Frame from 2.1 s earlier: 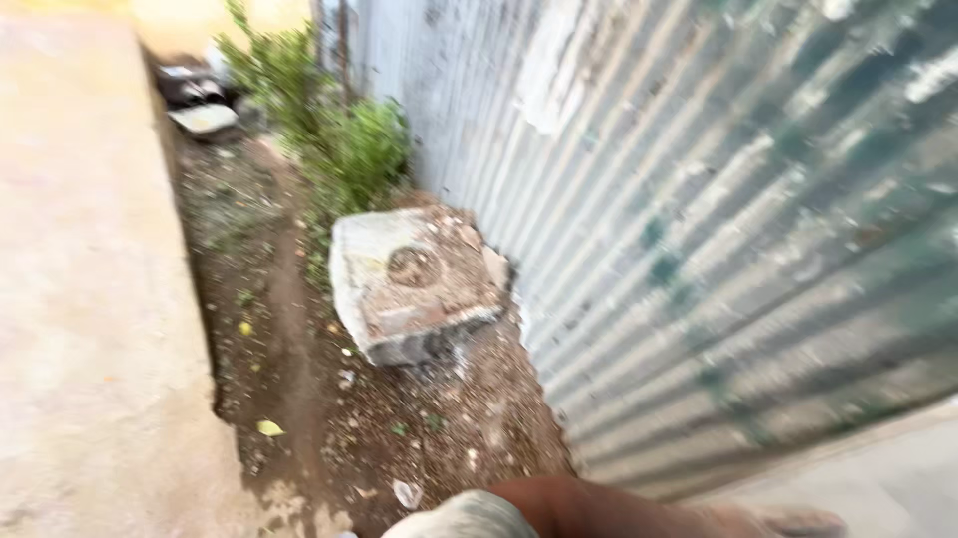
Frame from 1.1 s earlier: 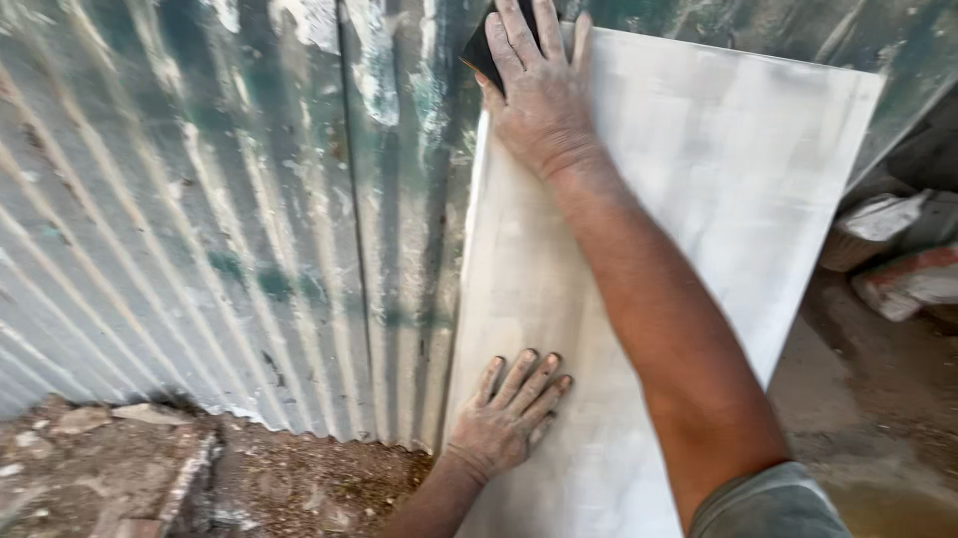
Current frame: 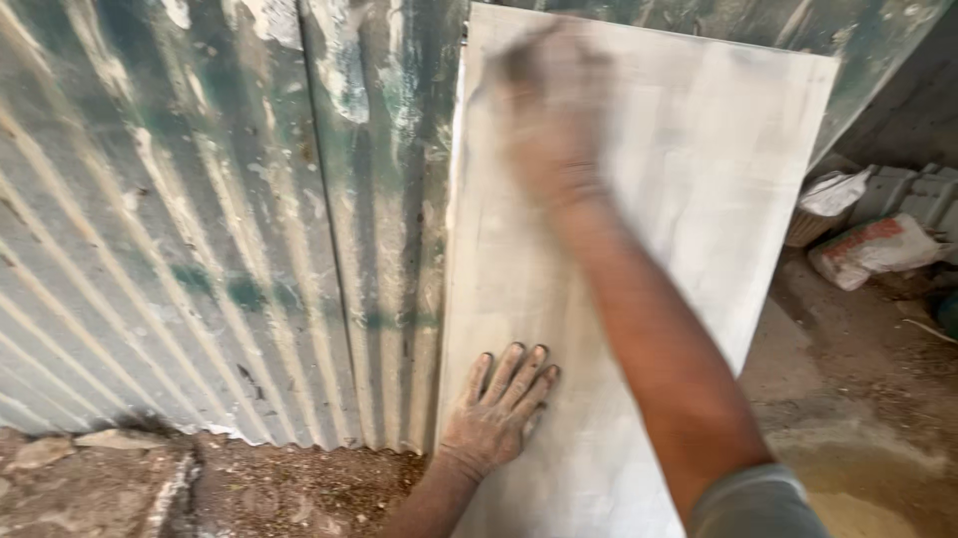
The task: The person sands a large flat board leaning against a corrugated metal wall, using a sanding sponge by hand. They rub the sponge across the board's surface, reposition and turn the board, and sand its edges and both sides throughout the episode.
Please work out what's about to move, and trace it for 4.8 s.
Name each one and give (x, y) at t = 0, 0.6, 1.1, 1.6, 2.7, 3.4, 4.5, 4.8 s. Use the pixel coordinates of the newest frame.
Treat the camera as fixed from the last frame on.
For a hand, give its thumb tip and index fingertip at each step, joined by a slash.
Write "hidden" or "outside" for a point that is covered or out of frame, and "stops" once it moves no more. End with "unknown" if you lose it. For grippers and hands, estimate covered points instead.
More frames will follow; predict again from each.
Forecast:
black sanding pad: (536, 57) (639, 62) (472, 271) (472, 53) (456, 213) outside outside (469, 436)
left hand: (540, 412)/(552, 367) (553, 416)/(568, 368) (559, 409)/(571, 365) (559, 410)/(572, 363) outside/(520, 497) outside outside (425, 503)/(471, 462)
right hand: (634, 63)/(673, 19) (610, 94)/(617, 70) (471, 270)/(434, 219) (463, 111)/(478, 58) (452, 255)/(438, 206) outside/(422, 525) outside (547, 451)/(589, 407)

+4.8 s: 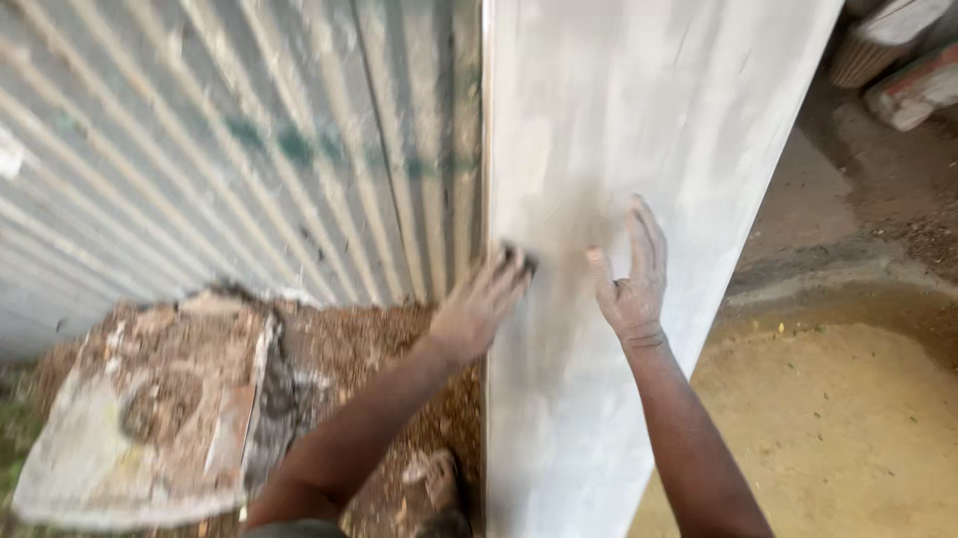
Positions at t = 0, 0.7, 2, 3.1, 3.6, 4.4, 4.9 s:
black sanding pad: (513, 265) (527, 95) outside outside outside outside outside
left hand: (480, 321)/(517, 285) (537, 136)/(556, 81) outside (650, 52)/(687, 5) (696, 103)/(730, 63) outside outside
right hand: (588, 251)/(625, 212) (597, 237)/(625, 211) (744, 200)/(724, 216) (743, 206)/(719, 217) (744, 213)/(713, 225) (749, 218)/(715, 224) (739, 217)/(710, 224)

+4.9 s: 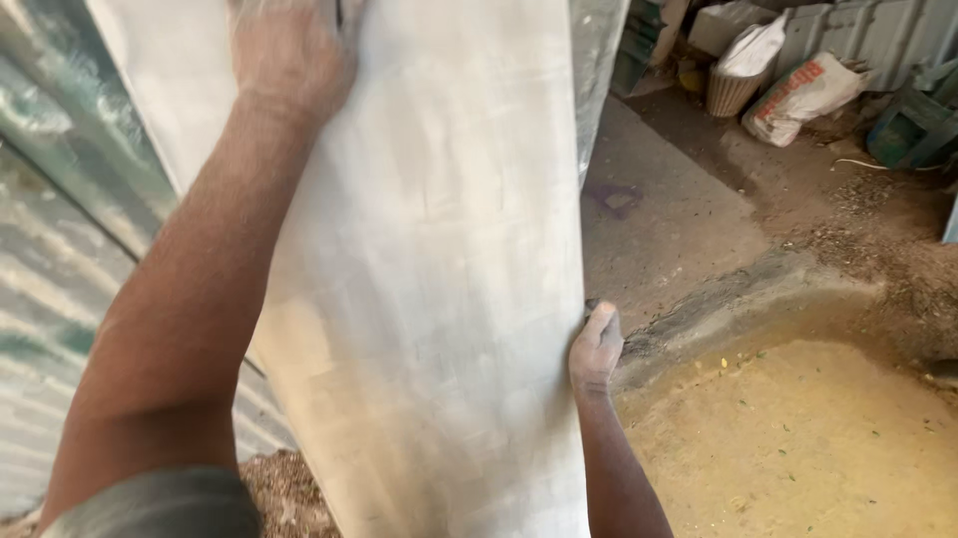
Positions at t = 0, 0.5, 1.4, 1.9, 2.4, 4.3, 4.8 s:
black sanding pad: (332, 12) (197, 21) (196, 56) (195, 78) hidden (401, 445) outside
left hand: outside/(377, 4) outside/(257, 13) (270, 38)/(274, 51) (210, 30)/(147, 16) (255, 41)/(248, 59) (449, 449)/(400, 457) outside
right hand: (608, 304)/(591, 309) (616, 300)/(602, 302) (634, 290)/(619, 292) (622, 290)/(608, 297) (624, 290)/(612, 295) unknown

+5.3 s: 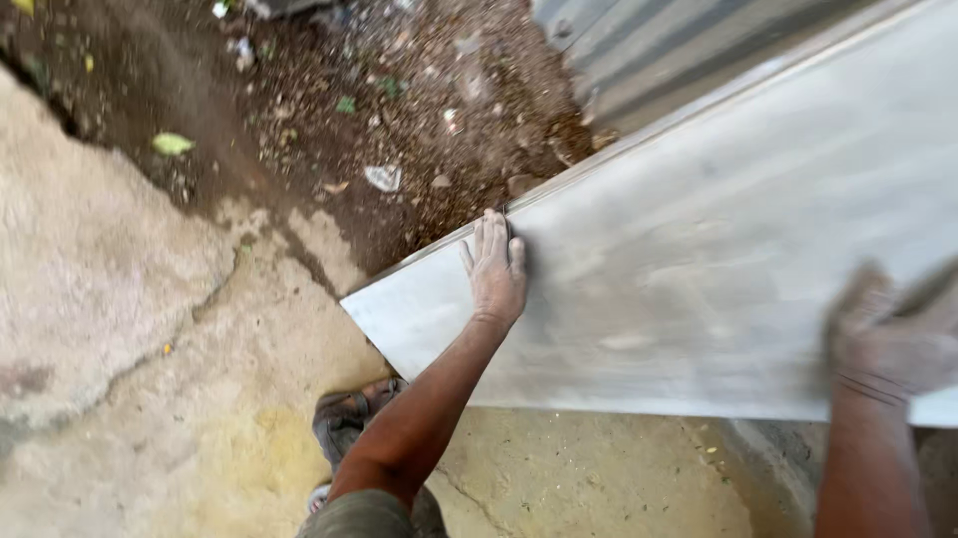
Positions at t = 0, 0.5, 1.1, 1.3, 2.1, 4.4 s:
black sanding pad: (501, 236) (726, 139) (733, 160) outside outside (766, 158)
left hand: (547, 218)/(527, 177) (688, 204)/(749, 154) (729, 194)/(810, 221) outside outside outside
right hand: (862, 280)/(950, 257) (777, 269)/(844, 250) (763, 274)/(824, 263) (772, 262)/(836, 251) (583, 337)/(607, 337) (769, 224)/(834, 230)

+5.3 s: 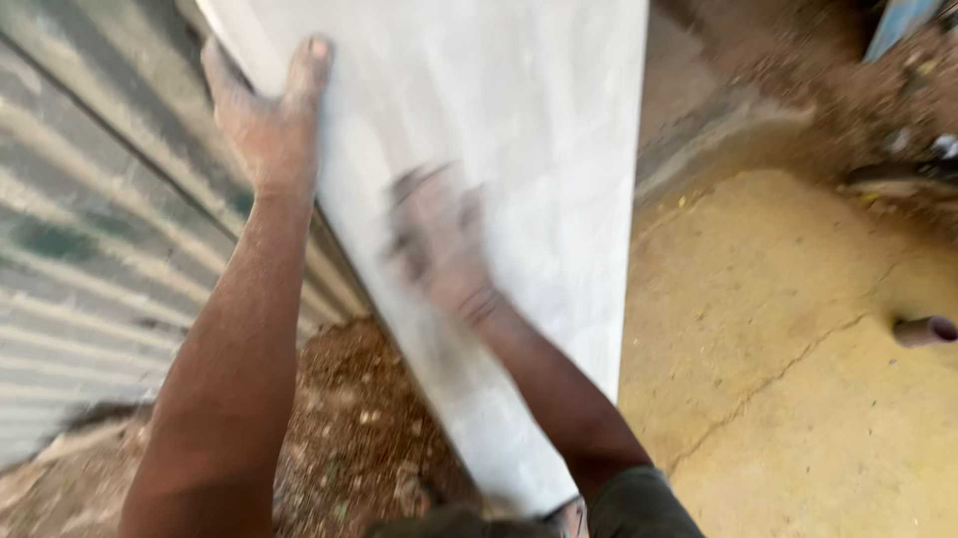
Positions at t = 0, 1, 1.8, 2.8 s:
black sanding pad: (424, 206) (371, 158) outside outside
left hand: (323, 55)/(233, 34) (308, 65)/(258, 62) (241, 82)/(282, 90) (245, 90)/(282, 108)
right hand: (537, 175)/(563, 129) (445, 156)/(448, 99) (431, 57)/outside outside

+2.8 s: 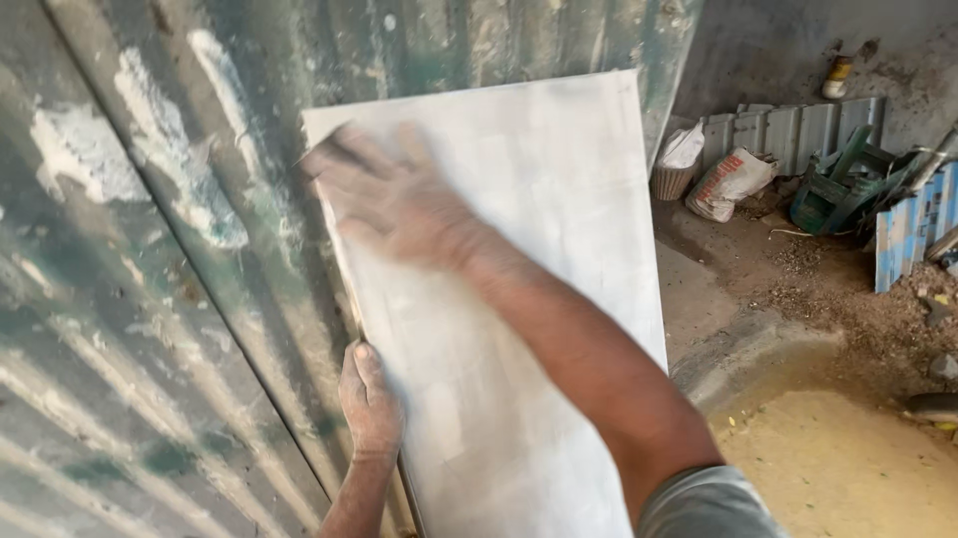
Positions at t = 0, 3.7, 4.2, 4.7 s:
black sanding pad: (335, 158) outside (414, 446) (541, 503)
right hand: (404, 176)/(393, 123) outside/(478, 522) (395, 518)/(446, 474) (499, 537)/(542, 495)

